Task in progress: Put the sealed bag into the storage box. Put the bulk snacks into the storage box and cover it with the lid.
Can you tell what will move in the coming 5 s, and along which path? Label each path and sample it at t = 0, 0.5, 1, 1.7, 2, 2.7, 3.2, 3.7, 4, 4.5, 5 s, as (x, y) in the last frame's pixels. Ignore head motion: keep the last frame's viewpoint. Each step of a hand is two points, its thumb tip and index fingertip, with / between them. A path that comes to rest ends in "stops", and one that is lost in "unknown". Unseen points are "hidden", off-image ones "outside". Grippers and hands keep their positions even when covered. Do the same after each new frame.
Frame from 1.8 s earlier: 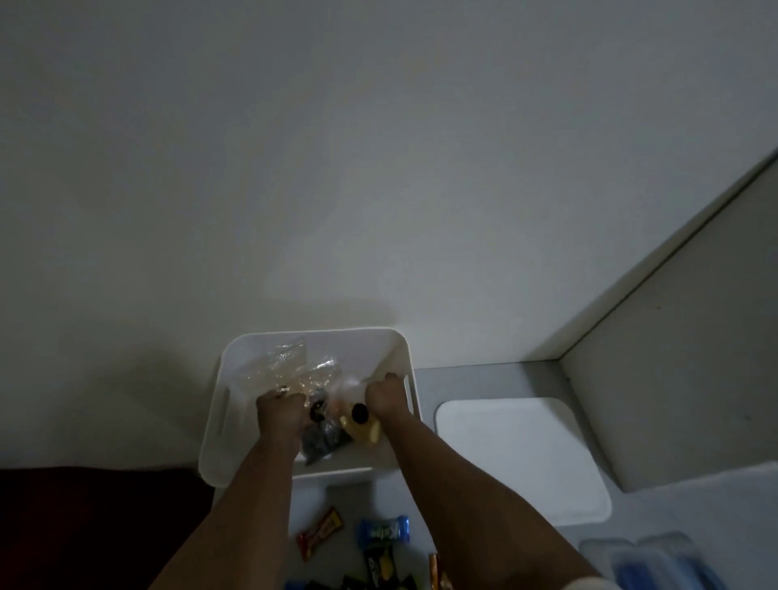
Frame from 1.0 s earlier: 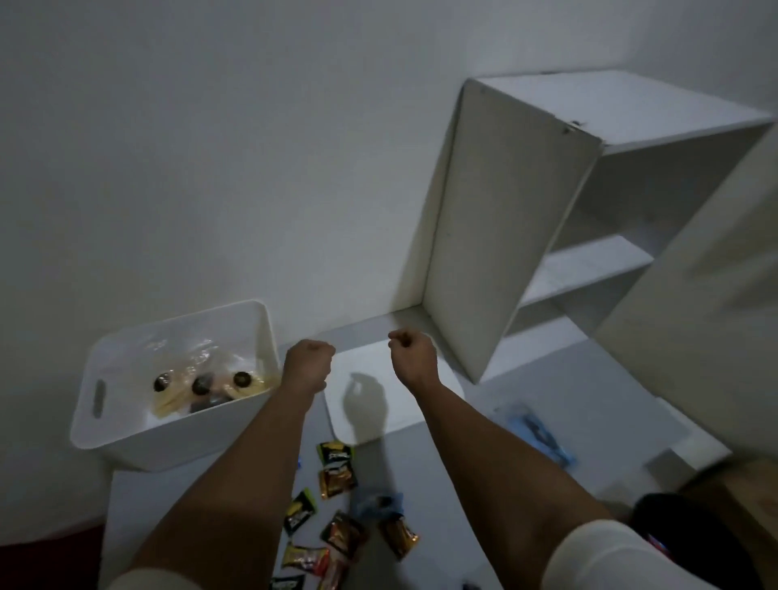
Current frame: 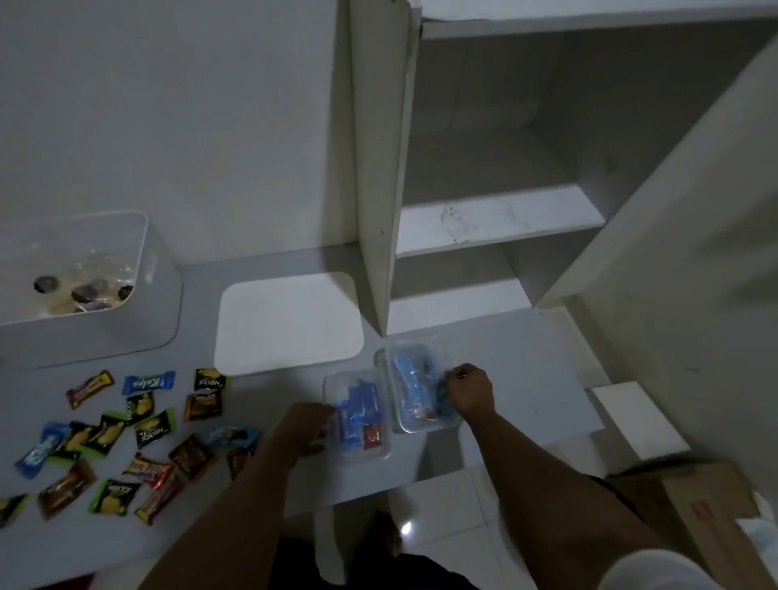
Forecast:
clear container of light blue packets: (419, 384) (366, 405) (355, 403) (57, 234) (86, 276) (98, 296) stops
clear container of blue and red packets: (357, 415) (334, 414) (351, 421) (113, 278) (132, 310) (151, 325) hidden hidden hidden hidden hidden
left hand: (336, 413)/(333, 420) (329, 390)/(332, 416) (325, 393)/(325, 407) (5, 207)/(17, 236) (51, 273)/(55, 282) (73, 272)/(74, 288) (18, 361)/(23, 355) (74, 534)/(34, 463) (106, 510)/(80, 439) (108, 497)/(94, 428) (117, 485)/(107, 456)
right hand: (448, 376)/(445, 383) (390, 401)/(393, 413) (364, 389)/(382, 377) (2, 220)/(92, 185) (38, 276)/(114, 230) (77, 281)/(116, 260) (181, 327)/(195, 320) (146, 511)/(207, 418) (118, 517)/(146, 435) (103, 504)/(129, 425) (130, 470)/(148, 445)

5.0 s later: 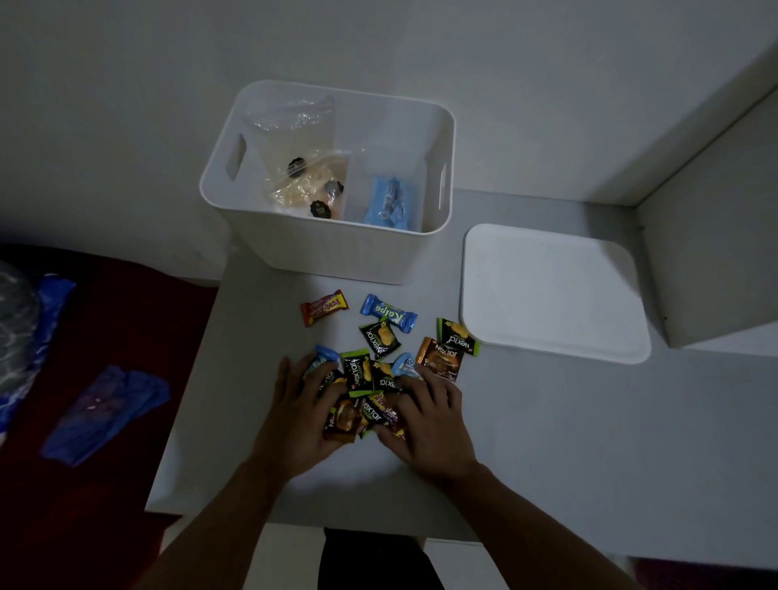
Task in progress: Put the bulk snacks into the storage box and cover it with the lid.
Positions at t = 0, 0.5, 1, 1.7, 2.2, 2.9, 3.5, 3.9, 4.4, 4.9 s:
large bunch of wrapped snacks: (361, 392) (360, 395) (359, 400) (362, 404) (367, 389) (364, 250) (301, 194) (297, 206) stops
small bunch of wrapped snacks: (390, 328) (390, 328) (390, 328) (390, 328) (390, 328) (390, 328) (390, 328) (390, 328) (392, 347) (378, 335)
left hand: (357, 432)/(341, 391) (361, 444)/(347, 395) (370, 462)/(362, 387) (361, 428)/(358, 367) (354, 411)/(352, 381) (327, 249)/(304, 236) (277, 117)/(266, 127) (305, 257)/(312, 237) (351, 424)/(327, 353) (373, 352)/(382, 317)
right hand: (378, 422)/(392, 396) (384, 420)/(387, 397) (382, 420)/(384, 377) (384, 416)/(382, 386) (386, 406)/(387, 374) (398, 260)/(390, 239) (293, 82)/(301, 106) (482, 187)/(469, 175) (376, 399)/(428, 334) (367, 358)/(394, 308)

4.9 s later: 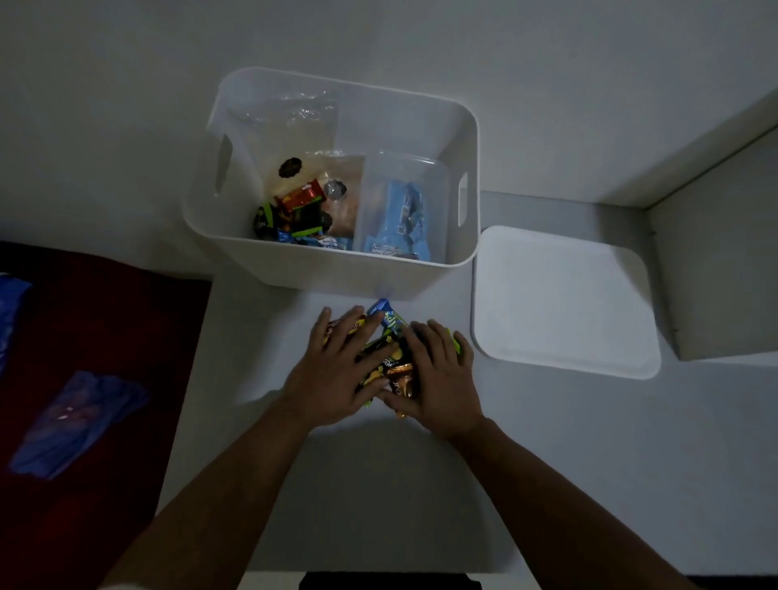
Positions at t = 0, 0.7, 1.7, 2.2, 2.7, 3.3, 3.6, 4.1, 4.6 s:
small bunch of wrapped snacks: (387, 355) (392, 345) (392, 363) (385, 301) (308, 188) (317, 214) stops
white storage box lid: (564, 300) (564, 300) (564, 300) (564, 300) (564, 300) (564, 300) (564, 300) (574, 303) (570, 338)
left hand: (386, 380)/(392, 340) (357, 366)/(374, 341) (344, 377)/(349, 359) (355, 316)/(361, 286) (241, 98)/(222, 92) (530, 150)/(513, 158) (622, 261)/(595, 247) (555, 318)/(502, 286) (529, 327)/(478, 325)
right hand: (380, 388)/(406, 329) (402, 354)/(410, 348) (415, 381)/(442, 359) (391, 323)/(406, 322) (284, 137)/(336, 113) (584, 180)/(578, 174) (679, 276)/(681, 287) (640, 330)/(653, 325) (646, 344)/(654, 348)

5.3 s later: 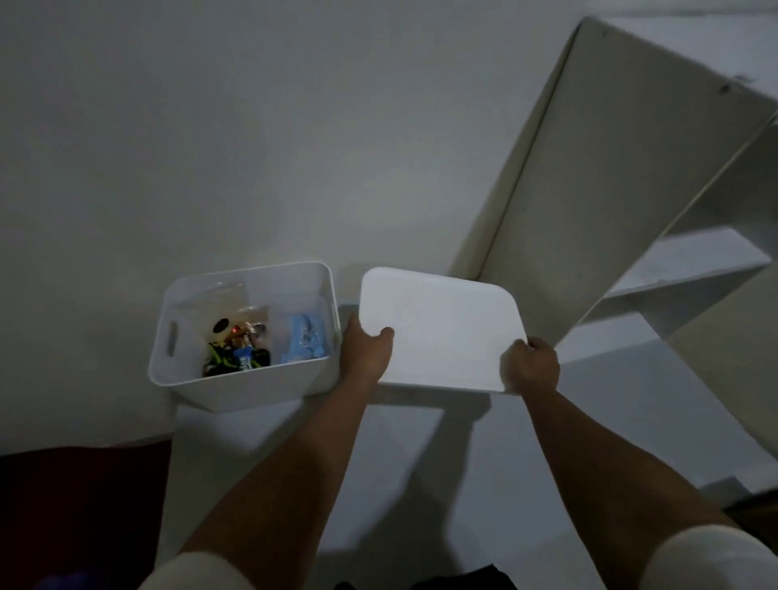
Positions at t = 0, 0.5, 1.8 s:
white storage box lid: (441, 331) (293, 287) (249, 319)
left hand: (389, 332)/(373, 320) (216, 291)/(204, 281) (153, 347)/(154, 330)
right hand: (520, 348)/(515, 347) (379, 289)/(372, 287) (329, 313)/(329, 303)

